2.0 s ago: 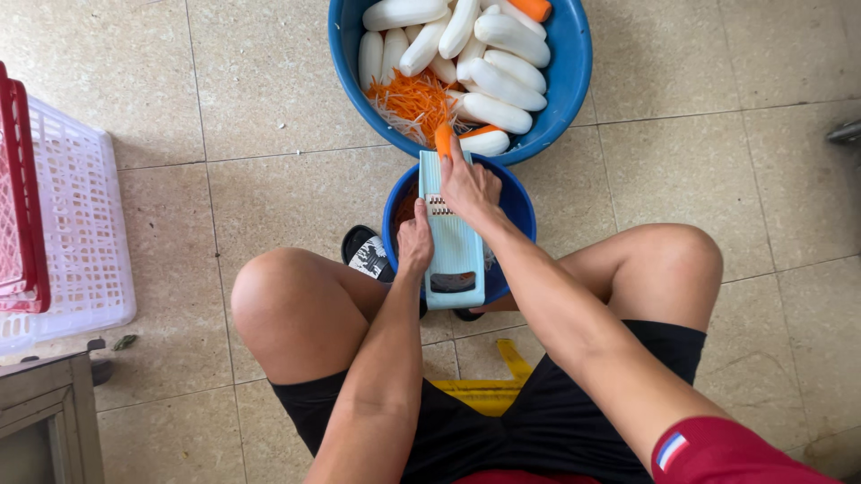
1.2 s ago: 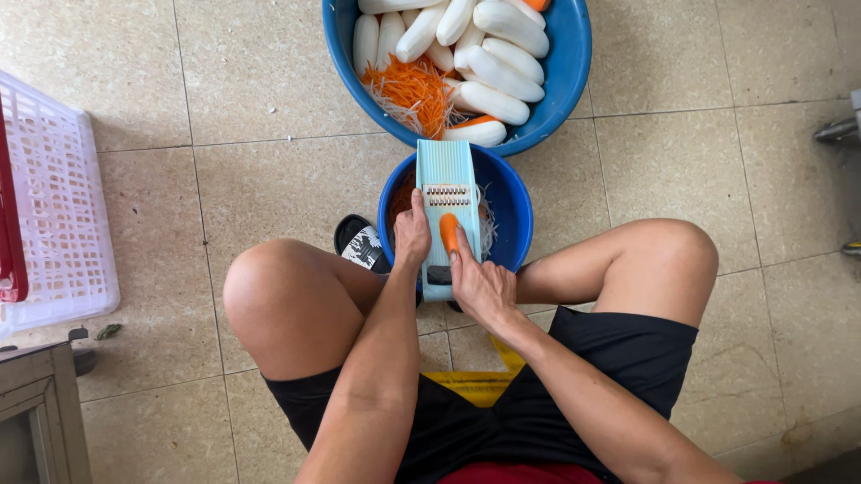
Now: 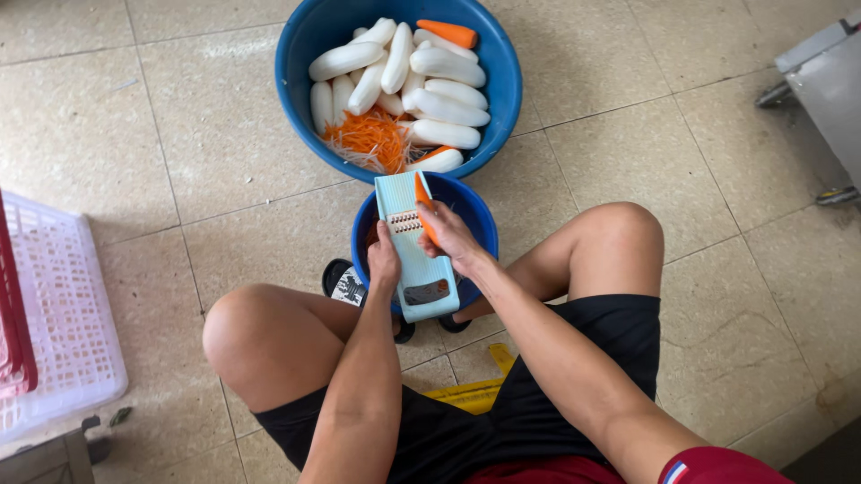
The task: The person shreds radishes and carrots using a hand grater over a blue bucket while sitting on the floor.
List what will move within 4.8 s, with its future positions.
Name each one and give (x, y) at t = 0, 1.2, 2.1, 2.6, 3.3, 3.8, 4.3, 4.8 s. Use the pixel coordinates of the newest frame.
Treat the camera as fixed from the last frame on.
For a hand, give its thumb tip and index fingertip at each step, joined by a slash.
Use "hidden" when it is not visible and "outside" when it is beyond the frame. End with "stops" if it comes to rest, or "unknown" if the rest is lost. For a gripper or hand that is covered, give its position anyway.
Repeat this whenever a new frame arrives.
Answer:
light blue hand grater: (417, 246) (398, 257) (395, 258) (392, 262) (403, 251) (409, 247) stops
peeled carrot piece: (425, 208) (440, 215) (426, 236) (425, 230) (430, 237) (411, 258) (393, 173) (388, 181)
left hand: (382, 222)/(397, 241) (370, 232)/(378, 252) (367, 234)/(377, 253) (365, 238)/(373, 256) (370, 230)/(380, 248) (374, 224)/(389, 248) stops
right hand: (422, 204)/(415, 209) (433, 225)/(435, 213) (429, 251)/(430, 237) (425, 249)/(428, 230) (435, 256)/(432, 224) (420, 276)/(415, 241) (394, 188)/(395, 156) (391, 198)/(393, 171)

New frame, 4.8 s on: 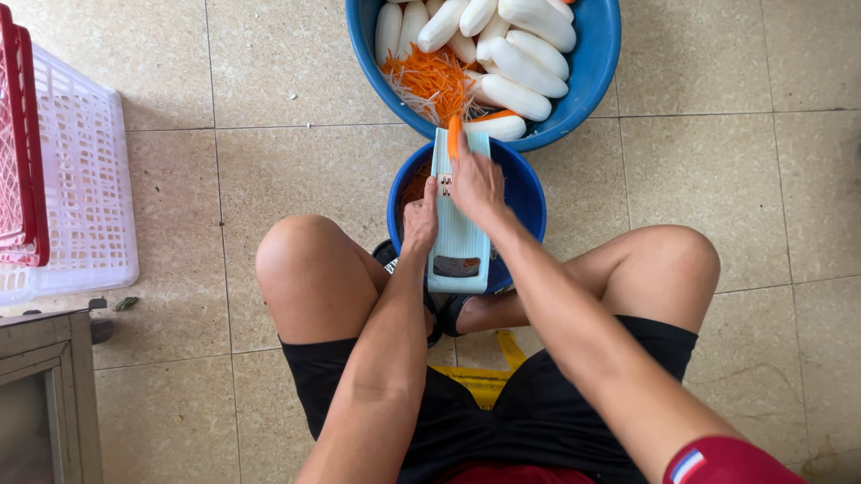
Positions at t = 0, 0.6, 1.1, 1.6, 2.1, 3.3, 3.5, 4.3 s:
peeled carrot piece: (455, 137) (459, 121) (461, 173) (456, 201) (461, 224) (456, 182) (456, 132) (462, 223)
right hand: (454, 156)/(463, 127) (461, 147)/(467, 120) (463, 194)/(472, 169) (465, 227)/(469, 192) (469, 248)/(470, 219) (460, 196)/(465, 172) (457, 142)/(462, 124) (464, 238)/(468, 215)

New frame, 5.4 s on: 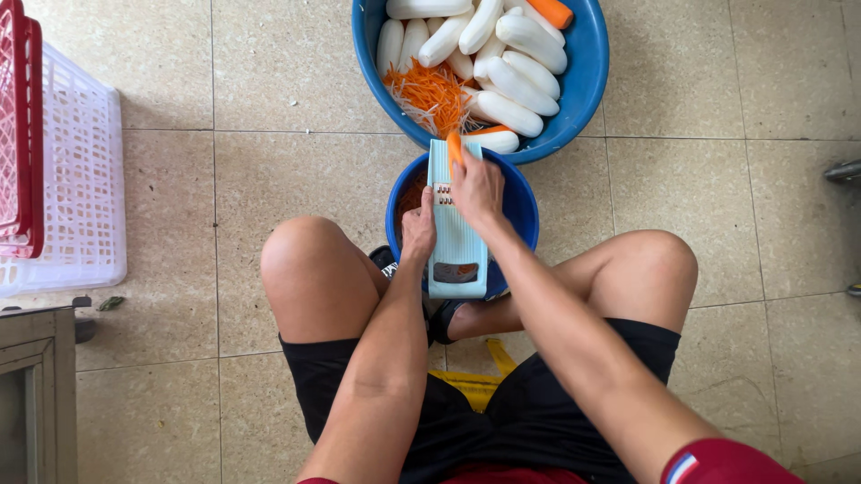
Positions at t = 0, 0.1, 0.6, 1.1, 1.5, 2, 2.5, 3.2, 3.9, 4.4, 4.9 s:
peeled carrot piece: (455, 149) (458, 207) (458, 179) (453, 149) (452, 169) (460, 200) (463, 219) (459, 161) (461, 139) (462, 215) (469, 219)
right hand: (456, 164)/(458, 150) (462, 220)/(465, 203) (461, 185)/(462, 178) (456, 153)/(462, 159) (452, 175)/(458, 182) (461, 206)/(465, 213) (467, 229)/(470, 233) (462, 166)/(463, 173) (463, 145)/(467, 149) (470, 223)/(469, 221) (474, 223)/(473, 217)

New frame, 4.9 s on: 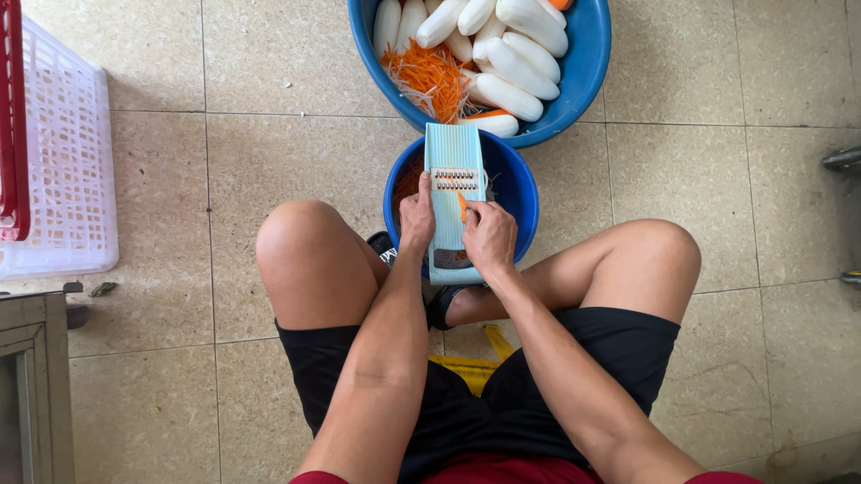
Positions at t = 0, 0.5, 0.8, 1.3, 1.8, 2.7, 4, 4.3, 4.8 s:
peeled carrot piece: (463, 206) (461, 168) (463, 203) (498, 143) hidden hidden hidden hidden hidden
peeled white radish: (488, 125) (488, 125) (488, 125) (488, 125) (488, 125) (481, 129) (558, 134) (490, 202) (464, 213)
left hand: (425, 173)/(437, 202) (422, 173)/(433, 199) (425, 174)/(438, 200) (423, 177)/(428, 201) (422, 182)/(426, 211) (418, 192)/(427, 227) (427, 189)/(429, 210) (417, 185)/(425, 197) (422, 177)/(433, 196)
right hand: (468, 210)/(468, 204) (465, 167)/(467, 168) (468, 208)/(468, 205) (500, 148)/(501, 145) (513, 118)/(514, 111) (468, 148)/(489, 123) (579, 88)/(545, 79) (487, 191)/(473, 197) (451, 223)/(476, 180)

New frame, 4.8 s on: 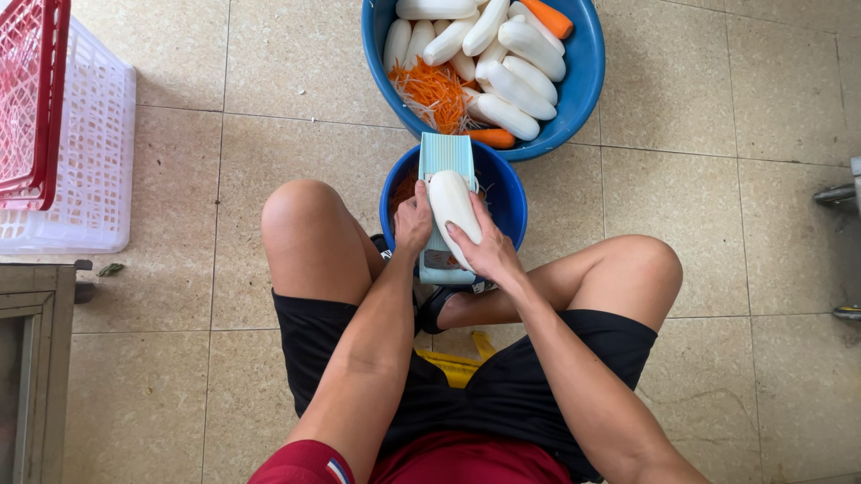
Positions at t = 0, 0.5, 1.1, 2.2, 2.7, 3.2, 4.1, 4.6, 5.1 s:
peeled white radish: (455, 208) (453, 203) (455, 151) (455, 159) (458, 198) (460, 220) (460, 156) (456, 136) (459, 119)
right hand: (444, 223)/(470, 183) (449, 228)/(473, 184) (447, 174)/(475, 132) (446, 181)/(472, 145) (456, 222)/(479, 186) (456, 240)/(477, 201) (452, 178)/(476, 140) (451, 157)/(476, 126) (451, 123)/(477, 93)

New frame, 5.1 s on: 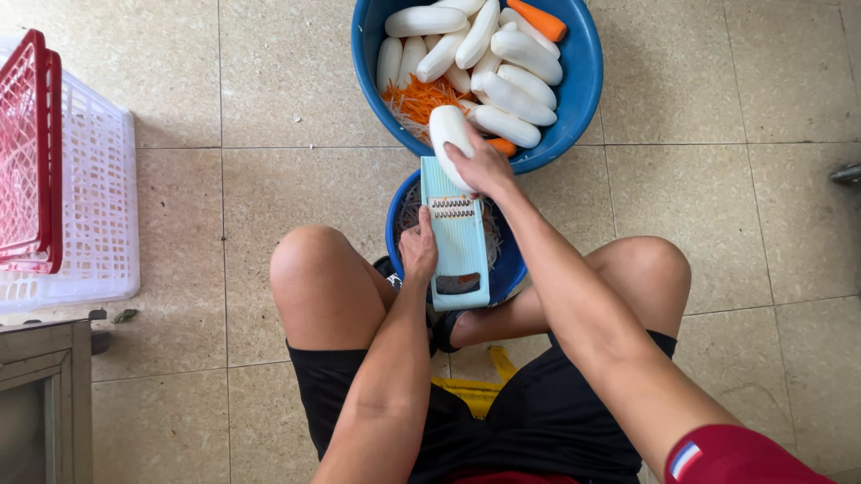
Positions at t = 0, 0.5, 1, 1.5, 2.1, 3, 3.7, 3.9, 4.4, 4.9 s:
light blue hand grater: (455, 233) (425, 231) (422, 219) (437, 226) (454, 189) (462, 157) (449, 152) (459, 144) stops
peeled white radish: (453, 145) (490, 211) (497, 262) (520, 249) (548, 157) (561, 105) stops
bunch of carrot and radish shreds: (490, 237) (490, 237) (490, 237) (490, 237) (490, 237) (473, 242) (460, 253) (460, 245) (461, 255) (461, 254)
left hand: (424, 206)/(433, 230) (397, 205)/(408, 203) (390, 202)/(411, 202) (403, 202)/(409, 229) (428, 148)/(417, 182) (440, 110)/(436, 143) (420, 106)/(425, 142) (428, 97)/(430, 130) (430, 99)/(435, 132) (427, 94)/(429, 136)
right hand: (447, 148)/(471, 115) (477, 197)/(483, 217) (476, 276)/(476, 240) (507, 244)/(507, 227) (552, 149)/(540, 157) (441, 268)/(446, 197) (450, 258)/(453, 225) (441, 248)/(451, 204) (448, 233)/(448, 215) (447, 237)/(452, 207)

